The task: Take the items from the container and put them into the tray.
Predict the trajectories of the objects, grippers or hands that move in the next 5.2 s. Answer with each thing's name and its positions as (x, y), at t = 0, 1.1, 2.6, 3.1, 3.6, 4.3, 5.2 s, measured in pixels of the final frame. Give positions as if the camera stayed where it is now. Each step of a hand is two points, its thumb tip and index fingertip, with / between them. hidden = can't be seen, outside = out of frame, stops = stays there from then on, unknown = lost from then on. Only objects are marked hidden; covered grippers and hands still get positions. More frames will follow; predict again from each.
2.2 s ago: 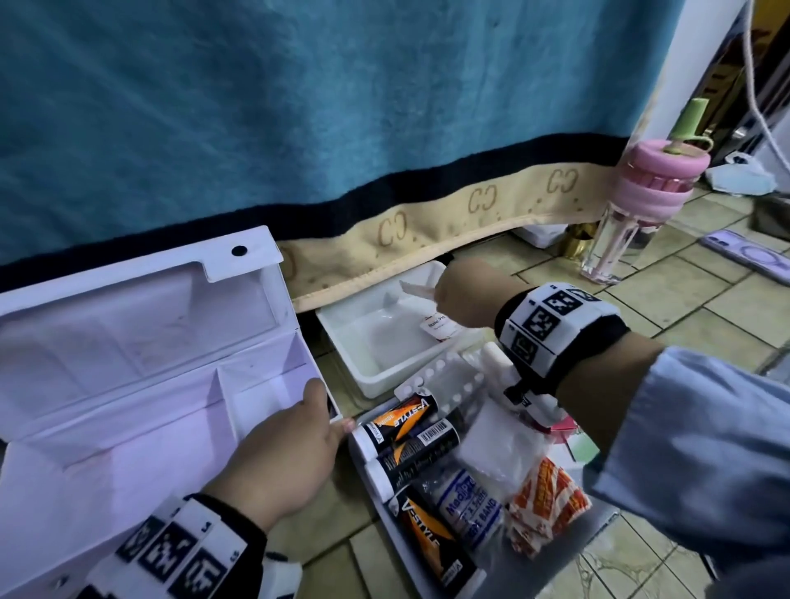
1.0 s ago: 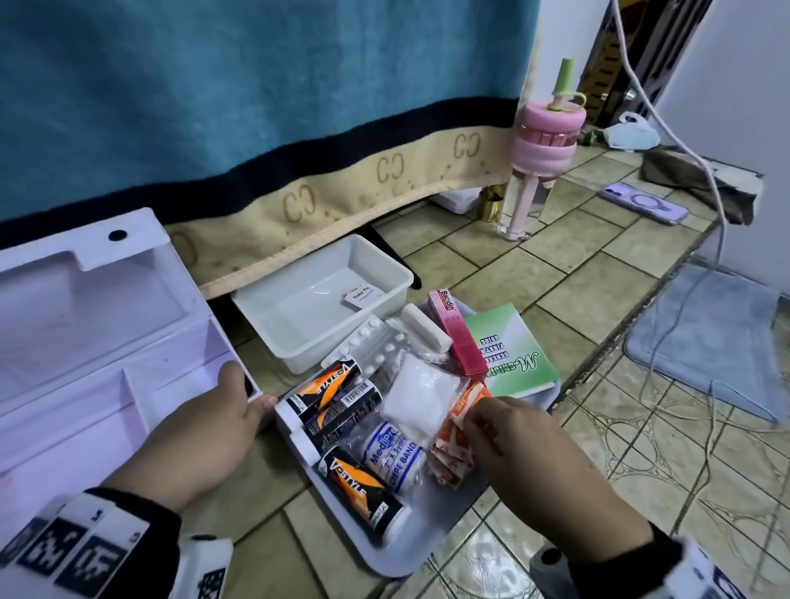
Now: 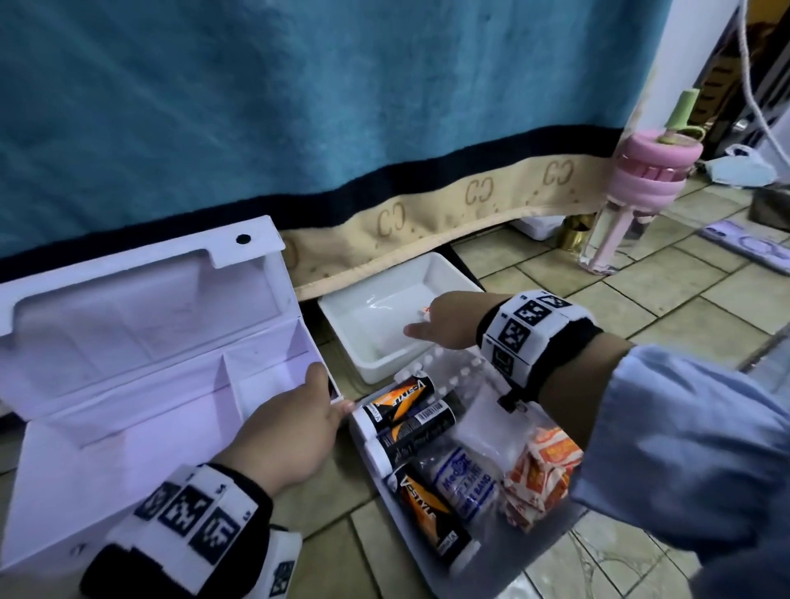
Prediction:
orange plaster strip: hidden (440, 316) (469, 255) (564, 448) (564, 448) hidden hidden
orange plaster strip: hidden (430, 324) (430, 324) (430, 324) (430, 324) hidden (428, 282)
right hand: (405, 326)/(450, 348) (518, 462)/(503, 422) (486, 248)/(483, 257) (605, 443)/(591, 438) (494, 344)/(511, 355) (424, 329)/(429, 321) (440, 294)/(459, 299)

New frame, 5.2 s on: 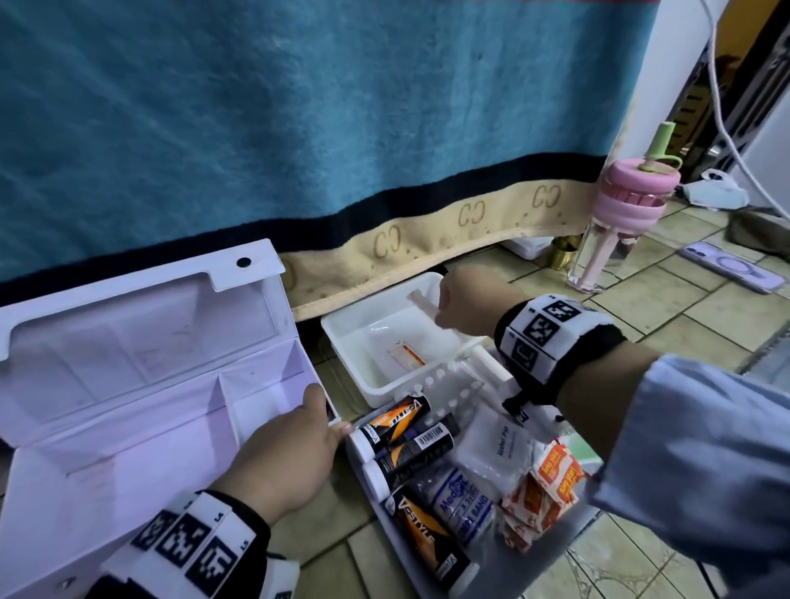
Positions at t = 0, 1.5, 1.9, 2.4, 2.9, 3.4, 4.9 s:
orange plaster strip: (407, 356) (407, 356) (393, 357) (475, 314) (588, 447) (562, 474) hidden
right hand: (435, 314)/(454, 319) (411, 350)/(425, 358) (400, 359)/(414, 352) (487, 314)/(486, 323) (593, 458)/(597, 437) (505, 346)/(491, 338) (410, 486)/(392, 444)

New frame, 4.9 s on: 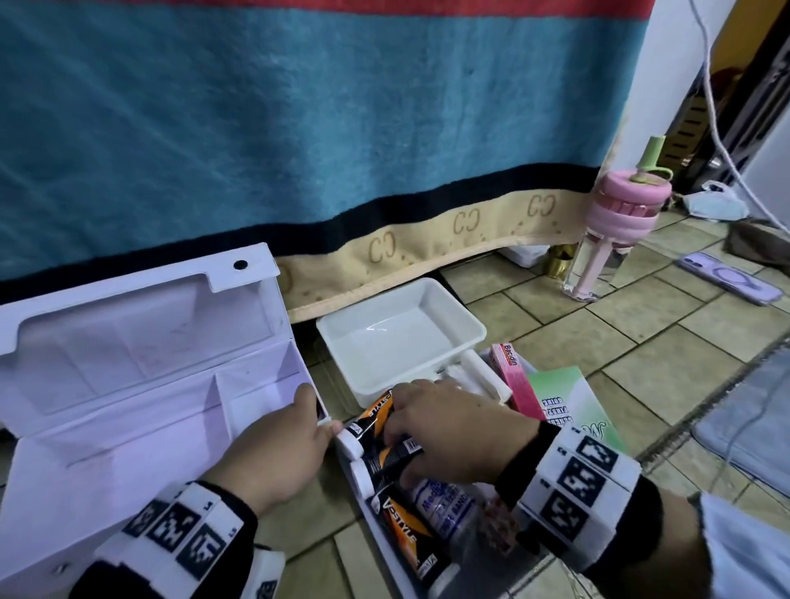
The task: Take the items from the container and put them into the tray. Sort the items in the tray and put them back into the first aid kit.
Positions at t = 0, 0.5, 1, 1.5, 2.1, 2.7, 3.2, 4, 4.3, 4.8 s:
black and orange tube: (369, 420) (378, 415) (336, 400) (116, 497) (29, 549) (76, 535) (82, 532) stops
black and orange tube: (386, 464) (442, 397) (451, 373) (134, 425) (96, 502) (90, 500) (85, 507) (88, 506) (99, 506) (99, 506)
left hand: (341, 411)/(313, 421) (385, 424)/(362, 403) (333, 428)/(314, 426) (104, 485)/(106, 467) (64, 530)/(66, 495) (65, 563)/(63, 583) outside (38, 551)/(89, 542) (56, 541)/(99, 518) (152, 556)/(160, 521)
right hand: (395, 485)/(380, 444) (437, 417)/(422, 381) (433, 403)/(436, 391) (130, 411)/(137, 404) (109, 491)/(80, 495) (128, 480)/(94, 480) (125, 476)/(86, 482) (131, 473)/(100, 477) (132, 466)/(86, 456) (283, 452)/(229, 446)

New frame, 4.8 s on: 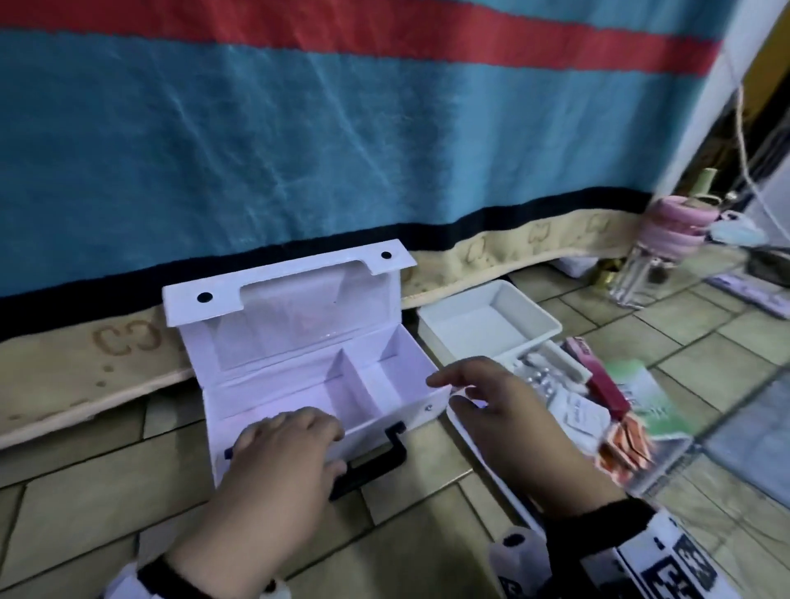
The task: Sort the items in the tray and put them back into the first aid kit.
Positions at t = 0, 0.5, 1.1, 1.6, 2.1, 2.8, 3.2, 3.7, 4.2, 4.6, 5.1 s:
black and orange tube: (522, 482) (522, 482) (523, 482) (483, 417) (226, 433) (256, 426) (280, 436) (284, 443) (289, 443) (285, 445) (275, 449)
pink Bacidin box: (596, 375) (596, 375) (606, 374) (632, 333) (444, 363) (291, 401) (281, 405) (269, 413) stops
left hand: (349, 474)/(350, 449) (541, 456)/(501, 404) (584, 496)/(517, 428) (569, 436)/(477, 383) (297, 450)/(184, 378) (295, 420)/(230, 379) (316, 424)/(265, 404) (280, 433)/(295, 402) (295, 437)/(286, 424) (274, 471)/(274, 450) (293, 475)/(266, 449)
right hand: (454, 397)/(422, 386) (603, 390)/(606, 370) (601, 382)/(619, 372) (632, 341)/(645, 330) (447, 368)/(443, 359) (310, 410)/(275, 391) (316, 411)/(277, 385) (314, 412)/(272, 388) stops

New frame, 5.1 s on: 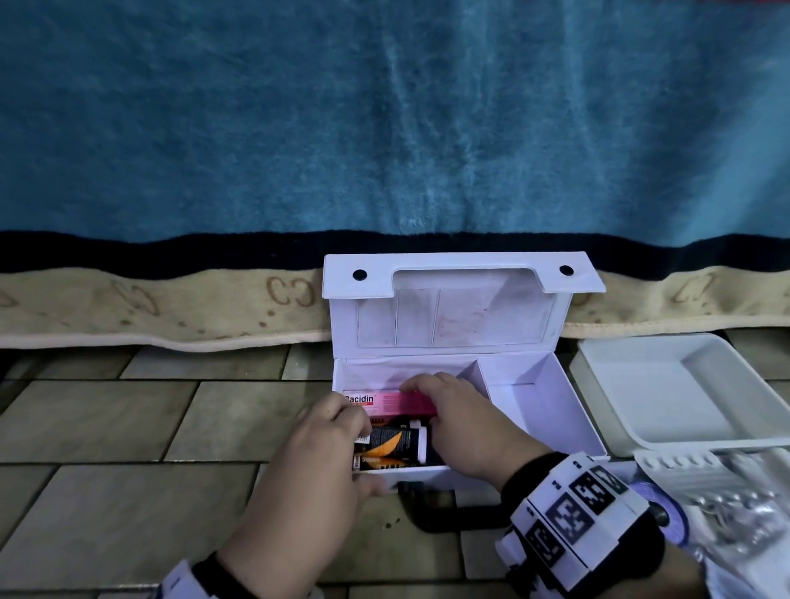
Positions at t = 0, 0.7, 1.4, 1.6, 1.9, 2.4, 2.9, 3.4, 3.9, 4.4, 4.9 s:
pink Bacidin box: (388, 403) (386, 401) (386, 400) (406, 405) stops
purple tape roll: (663, 514) (663, 514) (663, 514) (663, 514) (663, 514) (663, 514) (671, 536) (675, 516) (675, 521) (687, 511) (680, 485)
small clear plastic case: (720, 518) (720, 518) (720, 518) (720, 518) (720, 518) (720, 518) (720, 518) (720, 508) (720, 498) (720, 488) (751, 443)
left hand: (395, 482)/(378, 444) (382, 560)/(389, 464) (381, 524)/(385, 441) (401, 470)/(398, 406) (466, 483)/(454, 439) (662, 545)/(651, 494) (654, 541)/(670, 521) (689, 530)/(676, 501) (692, 533)/(682, 508) (701, 526)/(696, 506) (698, 510)/(686, 484)
right hand: (434, 415)/(395, 378) (437, 417)/(398, 372) (440, 415)/(399, 368) (465, 405)/(426, 340) (589, 442)/(543, 365) outside outside (742, 527)/(726, 522) (712, 505)/(688, 488) (714, 500)/(718, 485) (739, 460)/(716, 400)

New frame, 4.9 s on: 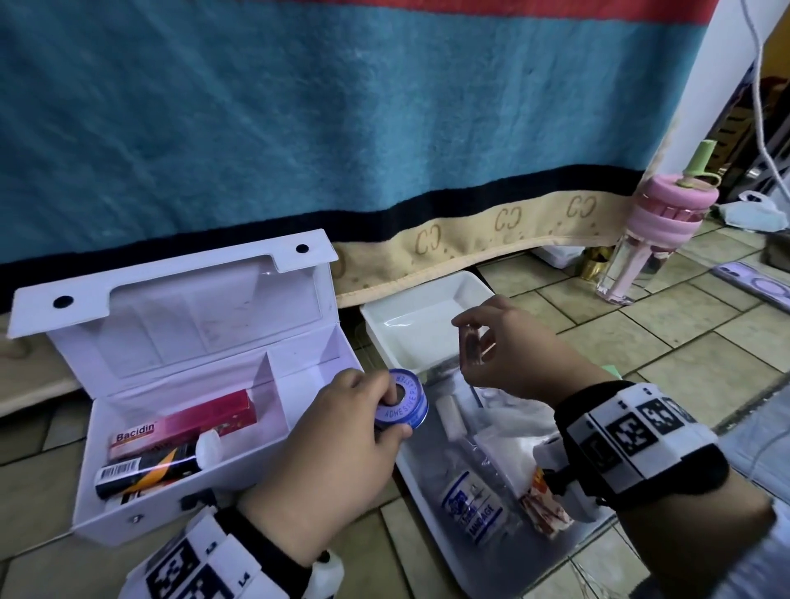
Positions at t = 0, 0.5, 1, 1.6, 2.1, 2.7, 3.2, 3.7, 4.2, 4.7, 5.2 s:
black and orange tube: (158, 464) (158, 464) (158, 464) (186, 458) (188, 458) (189, 458) (187, 456) (159, 465) stops
purple tape roll: (400, 399) (294, 364) (254, 419) (223, 439) hidden hidden hidden hidden hidden hidden hidden
small clear plastic case: (470, 347) (386, 279) (297, 363) (258, 411) (242, 427) (236, 439) (243, 437) stops
bunch of orange plasters: (546, 506) (546, 506) (546, 506) (546, 506) (546, 506) (546, 506) (546, 506) (546, 506) (577, 484) (538, 472) (522, 464)
left hand: (414, 413)/(401, 396) (312, 387)/(298, 367) (265, 437)/(254, 415) (231, 459)/(202, 435) (229, 463)/(200, 438) (229, 459)/(202, 435) (229, 458)/(200, 444) (369, 444)/(352, 428) (491, 508)/(468, 436) (484, 511)/(482, 436) (460, 482)/(467, 427)
right hand: (464, 363)/(447, 323) (375, 300)/(367, 253) (275, 377)/(292, 359) (233, 426)/(242, 358) (222, 431)/(252, 401) (239, 424)/(255, 408) (248, 424)/(241, 413) (468, 390)/(455, 367) (586, 506)/(586, 453) (540, 490)/(528, 448) (516, 478)/(510, 441)

